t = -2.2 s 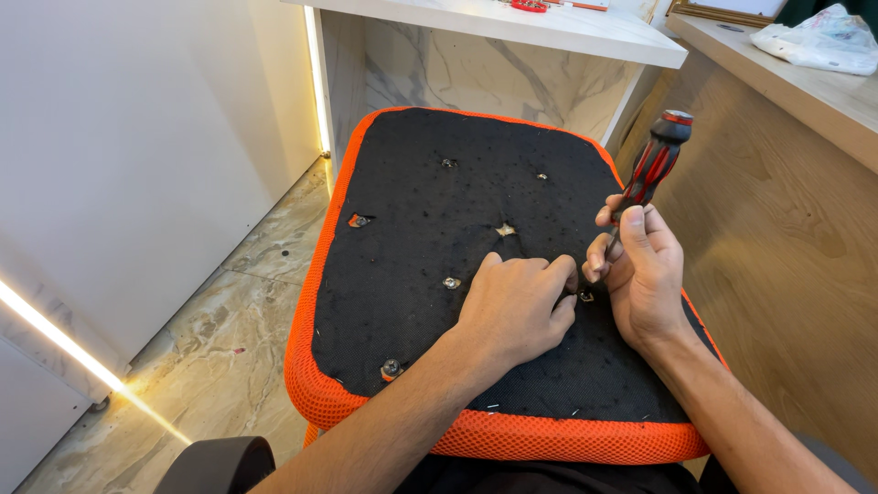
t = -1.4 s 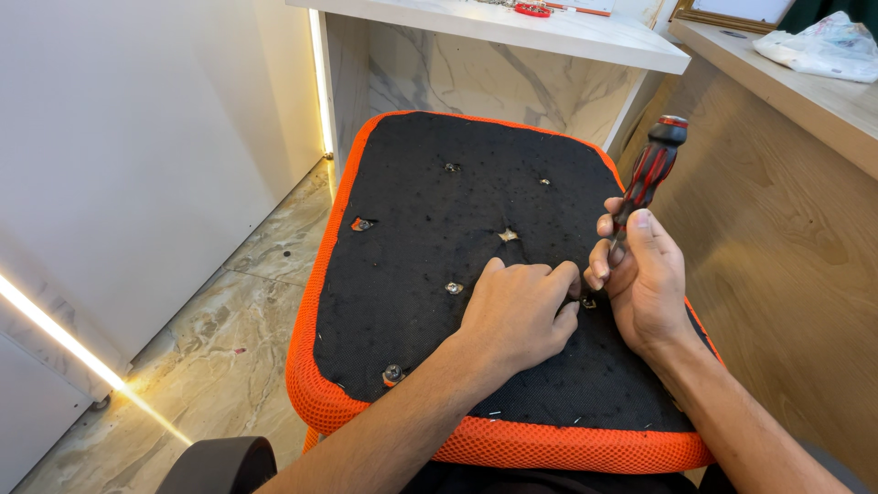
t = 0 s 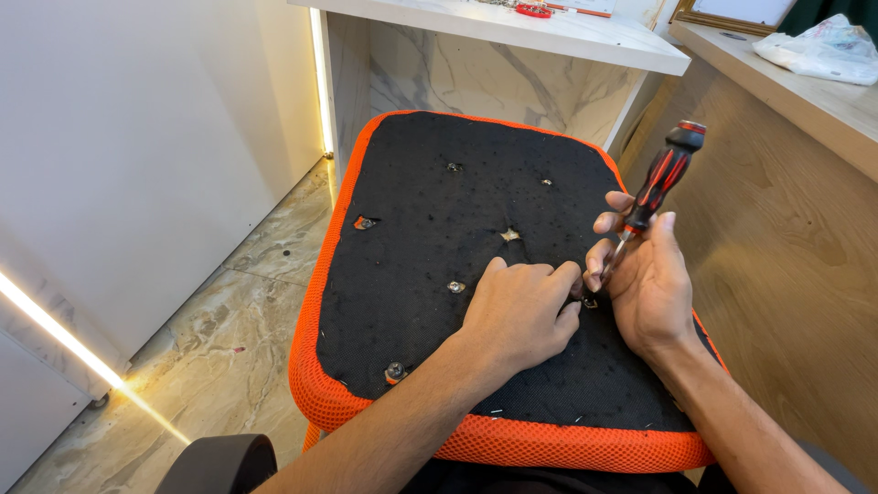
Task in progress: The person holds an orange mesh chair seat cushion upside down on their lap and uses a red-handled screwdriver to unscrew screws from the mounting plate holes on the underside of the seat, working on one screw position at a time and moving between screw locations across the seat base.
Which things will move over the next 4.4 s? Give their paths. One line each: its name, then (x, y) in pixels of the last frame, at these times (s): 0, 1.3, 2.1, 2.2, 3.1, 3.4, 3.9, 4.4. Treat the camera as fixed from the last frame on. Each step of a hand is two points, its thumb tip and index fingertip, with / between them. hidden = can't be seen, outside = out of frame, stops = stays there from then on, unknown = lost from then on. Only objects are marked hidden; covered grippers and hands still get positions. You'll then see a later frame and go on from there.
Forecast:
red and black screwdriver: (650, 199) (663, 202) (665, 203) (676, 209) (660, 201) (651, 197) (645, 193) (653, 197)
right hand: (669, 216)/(617, 207) (654, 214)/(628, 211) (641, 211)/(629, 214) (656, 215)/(630, 216) stops

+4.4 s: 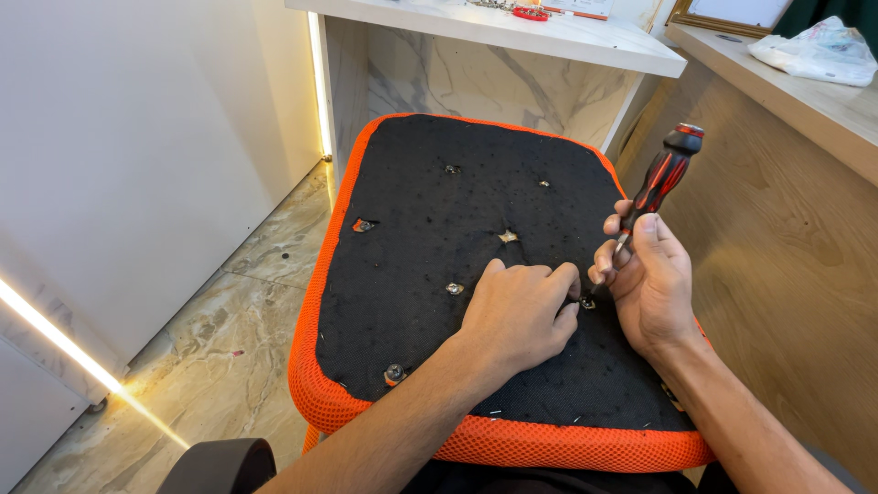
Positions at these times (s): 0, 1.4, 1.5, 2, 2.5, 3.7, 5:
red and black screwdriver: (649, 198) (647, 197) (661, 200) (667, 204) (654, 204) (644, 199) (643, 198)

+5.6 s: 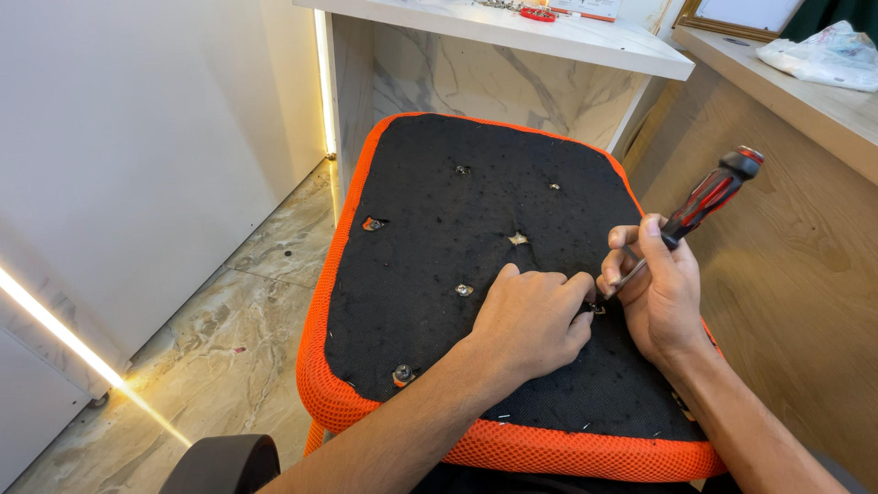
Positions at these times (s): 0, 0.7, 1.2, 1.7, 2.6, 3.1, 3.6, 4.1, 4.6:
red and black screwdriver: (685, 220) (653, 201) (663, 204) (655, 201) (660, 204) (654, 202) (676, 235) (666, 227) (658, 220)
small metal screw: (598, 303) (598, 302) (597, 302) (599, 303) (599, 303) (598, 303) (599, 302) (589, 293) (583, 287)
left hand: (583, 320)/(577, 308) (584, 320)/(575, 307) (585, 320)/(578, 307) (585, 320)/(575, 308) (584, 321)/(576, 308) (584, 319)/(577, 309) (586, 321)/(581, 306) (595, 321)/(575, 306) (600, 294)/(578, 296)
right hand: (666, 216)/(638, 224) (665, 220)/(624, 209) (669, 218)/(630, 214) (664, 216)/(626, 210) (669, 218)/(626, 215) (661, 218)/(626, 207) (698, 226)/(664, 222) (689, 220)/(650, 217) (675, 221)/(638, 218)

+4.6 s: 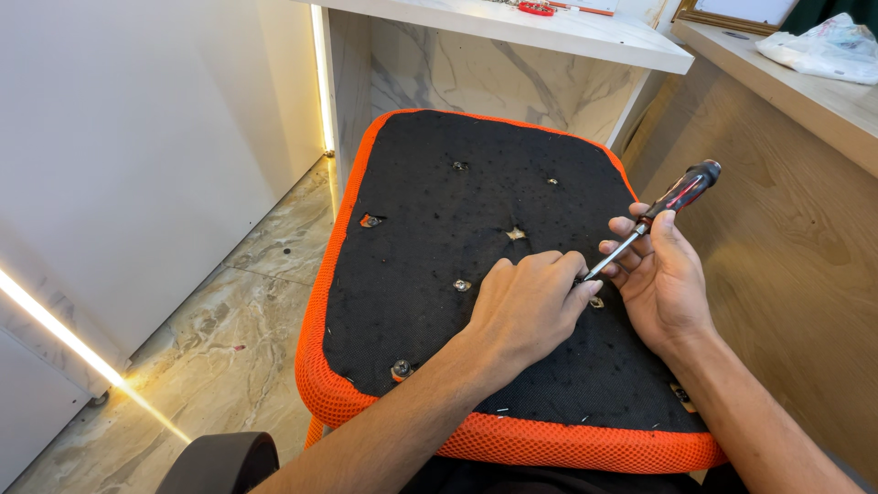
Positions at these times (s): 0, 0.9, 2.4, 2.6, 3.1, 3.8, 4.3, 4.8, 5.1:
red and black screwdriver: (657, 213) (668, 223) (557, 162) (531, 167) (532, 176) (529, 178) (524, 178) (504, 165) (519, 173)
small metal screw: (582, 280) hidden (547, 283) stops
left hand: (599, 287)/(577, 289) (570, 292)/(566, 268) (458, 284)/(458, 261) (458, 282)/(462, 261) (452, 284)/(464, 258) (451, 283)/(463, 259) (478, 284)/(465, 265) (472, 280)/(468, 267) (470, 283)/(465, 269)
right hand: (674, 213)/(637, 211) (690, 213)/(652, 212) (549, 178)/(525, 174) (523, 176)/(501, 176) (521, 197)/(498, 186) (507, 206)/(496, 186) (486, 212)/(496, 190) (516, 160)/(486, 144) (539, 168)/(484, 160)

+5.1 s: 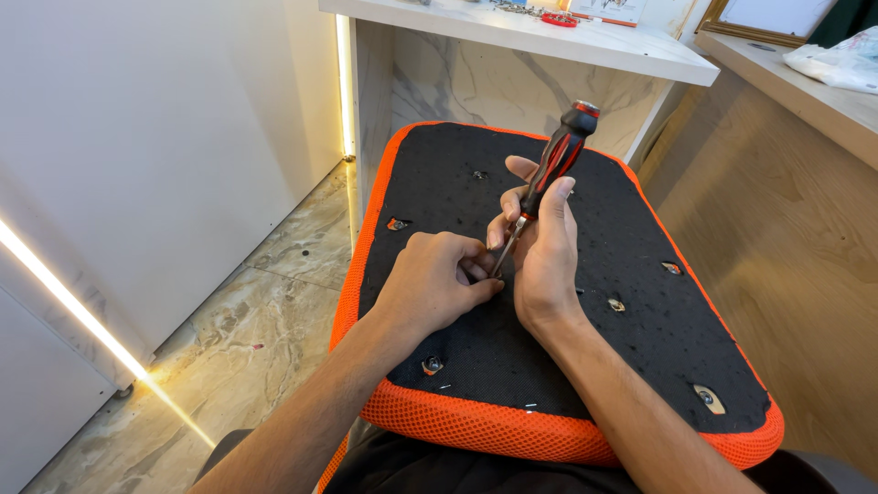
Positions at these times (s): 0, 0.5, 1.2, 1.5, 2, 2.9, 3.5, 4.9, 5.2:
red and black screwdriver: (545, 181) (542, 180) (541, 185) (539, 186) (531, 185) (521, 183) (537, 190) (537, 191) (530, 189)
left hand: (493, 288)/(488, 275) (497, 291)/(489, 276) (478, 271)/(474, 235) (484, 274)/(473, 241) stops
right hand: (565, 176)/(510, 168) (553, 182)/(508, 164) (543, 177)/(523, 177) (565, 175)/(515, 166) (556, 174)/(512, 174) (532, 181)/(500, 175) (539, 179)/(519, 179) (524, 184)/(510, 182) (547, 181)/(505, 176)

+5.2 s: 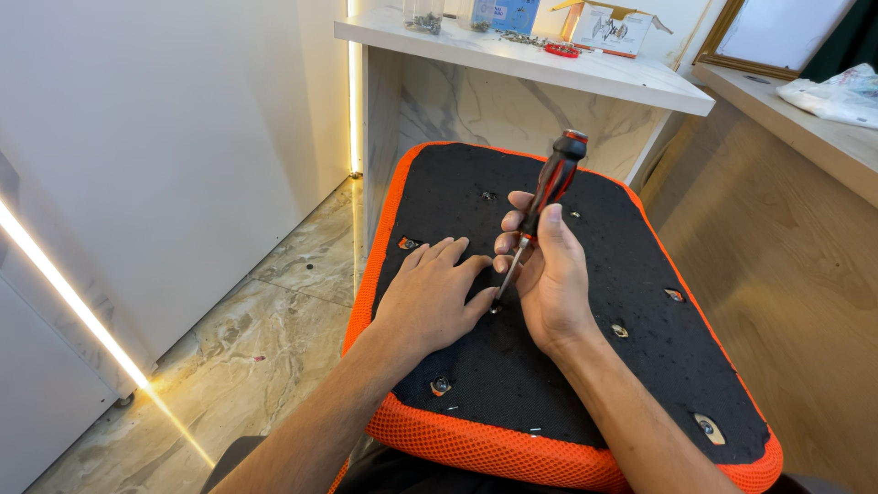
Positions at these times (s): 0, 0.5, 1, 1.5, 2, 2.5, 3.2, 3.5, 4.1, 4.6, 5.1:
red and black screwdriver: (538, 210) (531, 203) (513, 193) (511, 197) (511, 208) (526, 212) (545, 219) (536, 213) (526, 208) stops
small metal screw: (494, 307) (495, 304) (491, 292) (484, 290) (488, 301) (495, 307) stops
right hand: (555, 204)/(513, 197) (545, 204)/(514, 194) (524, 193)/(497, 183) (517, 192)/(499, 185) (534, 194)/(499, 196) (539, 202)/(516, 200) (574, 205)/(523, 193) (554, 207)/(512, 203) (545, 204)/(503, 199) (545, 204)/(504, 201) (533, 209)/(500, 203)

